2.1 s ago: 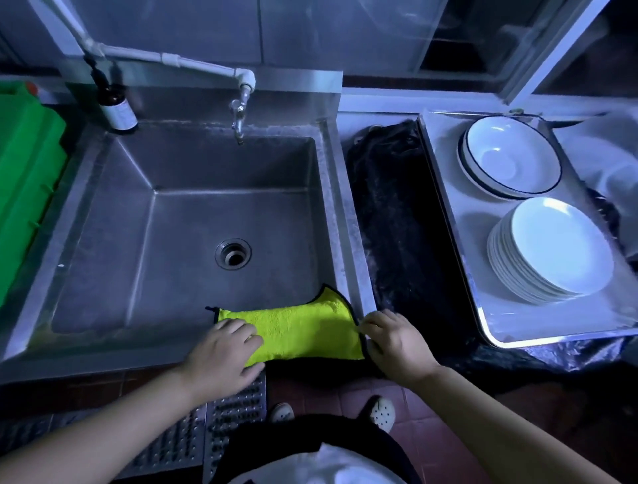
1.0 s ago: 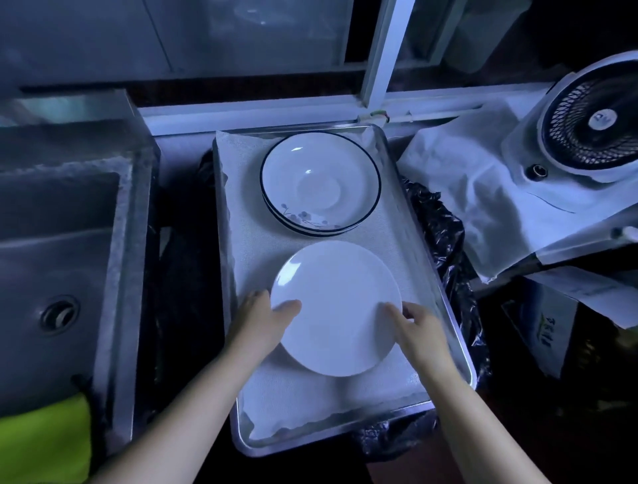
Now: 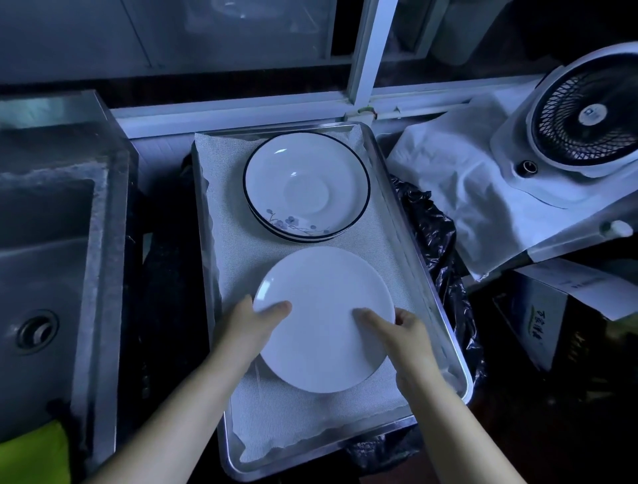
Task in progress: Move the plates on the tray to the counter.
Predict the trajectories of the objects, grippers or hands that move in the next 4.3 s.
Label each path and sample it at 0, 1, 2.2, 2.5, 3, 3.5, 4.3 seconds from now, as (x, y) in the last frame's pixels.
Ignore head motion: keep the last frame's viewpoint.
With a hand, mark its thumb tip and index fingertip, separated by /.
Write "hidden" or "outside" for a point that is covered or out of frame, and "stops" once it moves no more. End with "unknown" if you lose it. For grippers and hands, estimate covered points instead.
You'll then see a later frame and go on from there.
stack of white plates: (323, 318) (317, 327) (373, 389) outside hidden hidden hidden
left hand: (291, 303)/(281, 305) (283, 317)/(282, 288) (340, 347)/(344, 326) outside/(464, 439) unknown
right hand: (359, 313)/(369, 315) (354, 325)/(370, 302) (423, 382)/(433, 363) outside unknown

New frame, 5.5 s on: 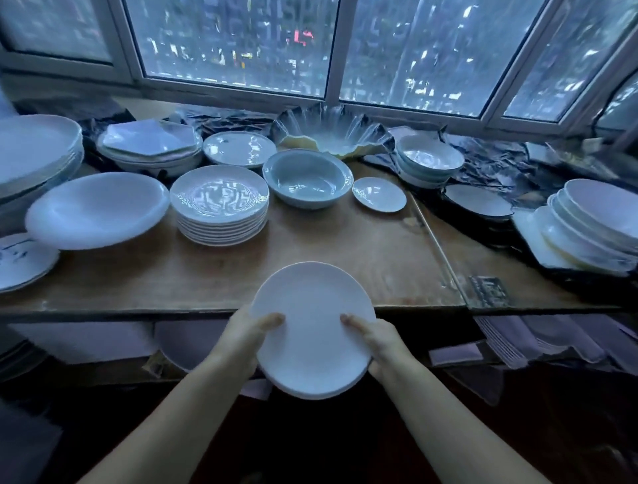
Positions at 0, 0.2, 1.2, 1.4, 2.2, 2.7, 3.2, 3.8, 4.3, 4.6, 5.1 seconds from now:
stack of white plates: (313, 329) (315, 294) (318, 245) (318, 247) (318, 238) stops
left hand: (281, 317)/(282, 307) (288, 282)/(284, 274) (299, 238)/(295, 236) (299, 237)/(294, 238) (143, 460)/(112, 461) unknown
right hand: (337, 319)/(338, 321) (337, 285)/(336, 287) (329, 235)/(343, 239) (331, 235)/(346, 239) (187, 355)/(175, 348) unknown

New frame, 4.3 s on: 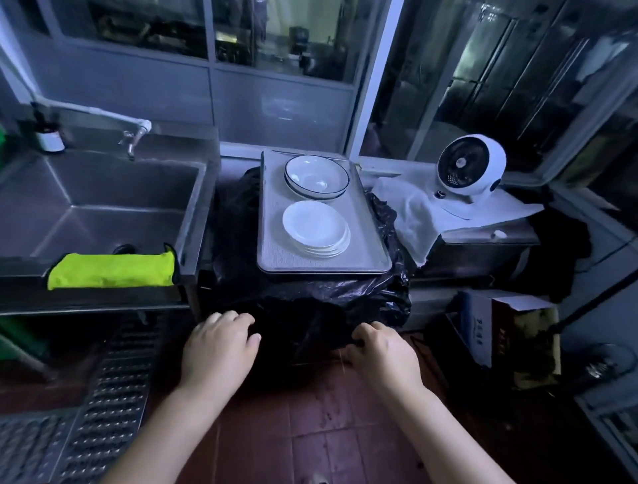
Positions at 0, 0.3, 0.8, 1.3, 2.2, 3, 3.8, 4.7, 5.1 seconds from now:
stack of white plates: (315, 228) (315, 228) (315, 228) (314, 227) (319, 232) (394, 281) hidden hidden hidden
left hand: (254, 336)/(248, 322) (271, 264)/(268, 257) (290, 214)/(284, 212) (294, 213)/(284, 216) (306, 216)/(293, 220) (390, 256)/(384, 254) unknown
right hand: (347, 341)/(353, 336) (341, 275)/(345, 276) (344, 236)/(349, 231) (333, 231)/(342, 236) (337, 231)/(342, 235) (410, 294)/(406, 303) unknown

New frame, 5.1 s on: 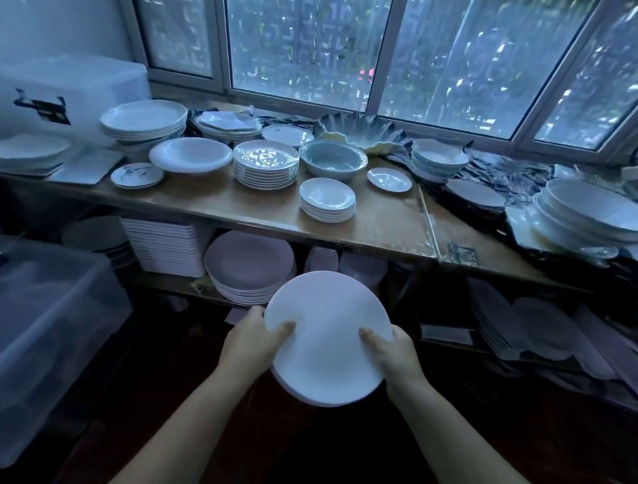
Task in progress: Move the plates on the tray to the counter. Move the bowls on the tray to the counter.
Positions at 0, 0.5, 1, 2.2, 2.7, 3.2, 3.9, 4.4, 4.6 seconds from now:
stack of white plates: (327, 337) (331, 232) (327, 190) (330, 183) (330, 184) (328, 180) hidden hidden hidden
left hand: (290, 318)/(272, 319) (306, 220)/(294, 224) (310, 179)/(304, 187) (311, 177)/(301, 185) (310, 181)/(298, 188) (296, 179)/(283, 180) outside unknown
right hand: (360, 331)/(364, 331) (352, 232)/(358, 231) (344, 192)/(349, 194) (341, 183)/(345, 184) (341, 181)/(343, 181) (330, 177)/(330, 164) (121, 422)/(117, 420) unknown

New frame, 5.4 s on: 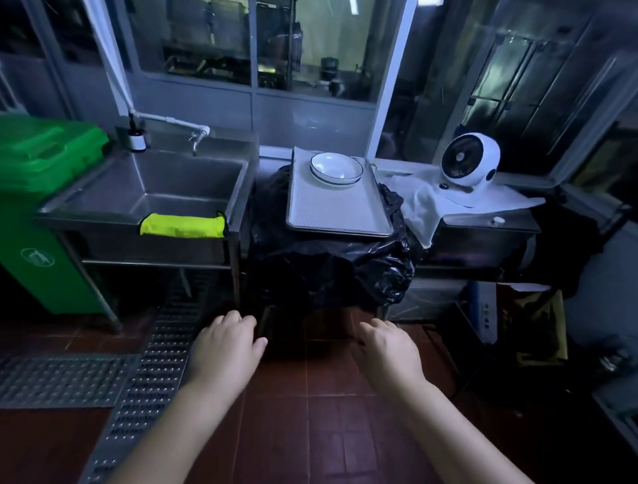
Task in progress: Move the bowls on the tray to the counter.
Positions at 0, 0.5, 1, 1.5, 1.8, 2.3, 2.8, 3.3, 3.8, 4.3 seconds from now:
stack of black-rimmed floral bowls: (336, 169) (336, 169) (336, 169) (336, 169) (333, 168) (333, 177) (338, 183) (384, 198) (434, 276) outside
left hand: (266, 332)/(254, 321) (287, 235)/(280, 231) (318, 189)/(312, 190) (314, 163)/(307, 165) (315, 160)/(305, 157) (313, 166)/(309, 170) (316, 168)/(314, 168) (360, 174)/(359, 175) (410, 228)/(407, 228) (499, 430)/(489, 422)
right hand: (352, 342)/(359, 341) (343, 242)/(344, 241) (365, 192)/(364, 191) (358, 172)/(357, 172) (350, 168)/(360, 164) (350, 175)/(353, 176) (358, 184)/(358, 187) (401, 203)/(401, 207) (444, 304)/(441, 302) outside

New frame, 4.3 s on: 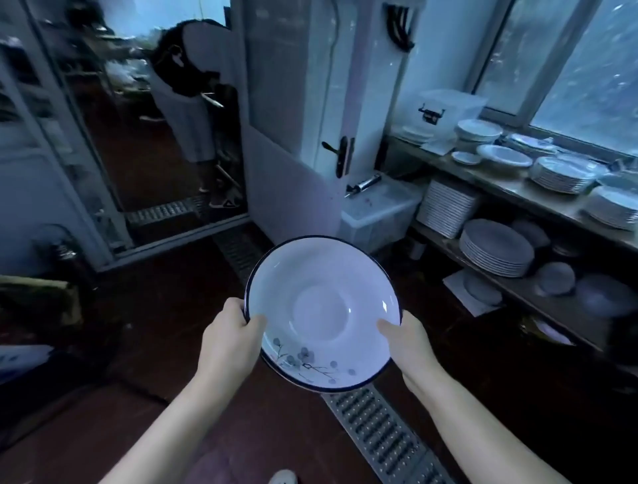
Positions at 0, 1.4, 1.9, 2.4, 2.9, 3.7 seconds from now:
stack of black-rimmed floral bowls: (322, 313) outside outside outside outside outside
left hand: (255, 311)/(252, 317) outside/(633, 271) outside outside outside outside
right hand: (379, 325)/(373, 320) outside outside outside outside outside

